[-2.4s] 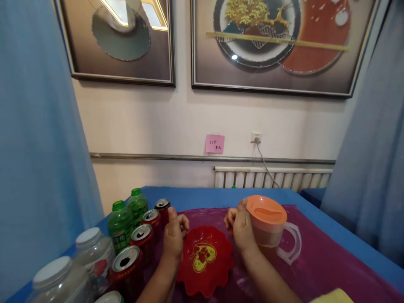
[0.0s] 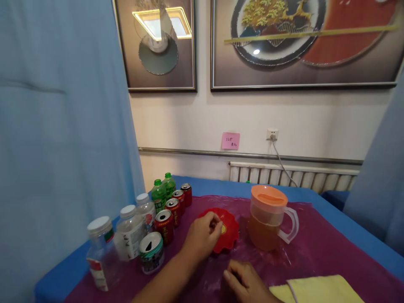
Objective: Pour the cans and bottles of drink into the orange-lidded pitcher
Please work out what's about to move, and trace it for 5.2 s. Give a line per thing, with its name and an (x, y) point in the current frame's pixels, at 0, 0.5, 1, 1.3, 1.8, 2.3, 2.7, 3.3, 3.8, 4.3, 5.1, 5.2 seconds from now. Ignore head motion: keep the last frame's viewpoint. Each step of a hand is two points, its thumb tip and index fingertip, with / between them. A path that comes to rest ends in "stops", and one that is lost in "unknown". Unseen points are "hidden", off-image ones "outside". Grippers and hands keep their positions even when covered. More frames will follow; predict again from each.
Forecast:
teal green drink can: (152, 254) (155, 249) (157, 249) (203, 225) (234, 215) (226, 222) (218, 212) (219, 209) (219, 208) (220, 209) (220, 213) (219, 214)
orange-lidded pitcher: (266, 219) (266, 219) (266, 219) (266, 219) (266, 219) (266, 219) (266, 219) (266, 219) (266, 219) (266, 219) (265, 211) (263, 206)
folded yellow cloth: (317, 291) (317, 291) (317, 291) (317, 291) (317, 291) (317, 291) (317, 291) outside outside (293, 292) (274, 271) (274, 271)
left hand: (220, 224)/(221, 227) (161, 248)/(151, 230) (169, 247)/(152, 229) (213, 230)/(199, 205) (233, 219)/(226, 194) (225, 226)/(228, 209) (226, 215)/(219, 200) (227, 214)/(218, 201) (224, 212)/(216, 200) (224, 213)/(216, 198) (222, 216)/(216, 200) (221, 217)/(216, 201)
right hand: (223, 271)/(231, 284) (255, 237)/(246, 253) (251, 238)/(245, 256) (224, 256)/(224, 231) (225, 223)/(237, 207) (226, 230)/(232, 208) (237, 227)/(237, 213) outside (326, 258)/(339, 274) (285, 263)/(287, 274) (290, 197)/(291, 214) (288, 187)/(291, 204)

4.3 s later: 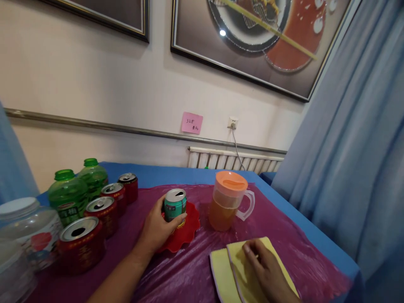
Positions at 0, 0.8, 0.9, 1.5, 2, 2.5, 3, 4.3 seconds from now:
teal green drink can: (175, 207) (174, 211) (174, 212) (171, 215) (174, 218) (176, 218) (176, 219) (177, 222)
orange-lidded pitcher: (227, 200) (225, 202) (224, 197) (212, 197) (220, 196) (219, 199) (219, 202) (221, 206)
folded yellow cloth: (251, 274) (236, 260) (236, 260) hidden hidden hidden hidden hidden
left hand: (183, 213)/(172, 196) (180, 217)/(172, 198) (179, 218)/(172, 200) (177, 224)/(166, 202) (180, 230)/(175, 206) (179, 232)/(174, 206) (179, 233)/(178, 208) (183, 237)/(183, 213)
right hand: (244, 248)/(244, 257) (249, 186)/(248, 201) (248, 177)/(248, 192) (231, 168)/(231, 179) (232, 167)/(235, 177) (227, 169)/(233, 182) (224, 172)/(232, 183) (222, 176)/(232, 187)

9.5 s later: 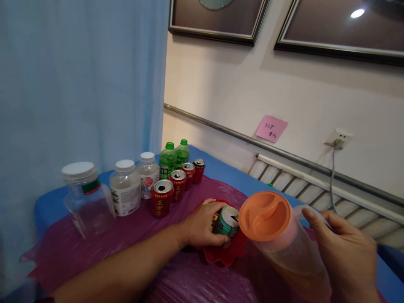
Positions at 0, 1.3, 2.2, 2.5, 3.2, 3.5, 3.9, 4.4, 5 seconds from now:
right hand: (303, 209)/(313, 230) (303, 209)/(313, 232) (304, 209)/(316, 232) (306, 210)/(317, 233) (307, 211)/(320, 235) (306, 211)/(318, 234) (307, 211)/(320, 235) (307, 211)/(321, 236) (307, 212)/(318, 233)

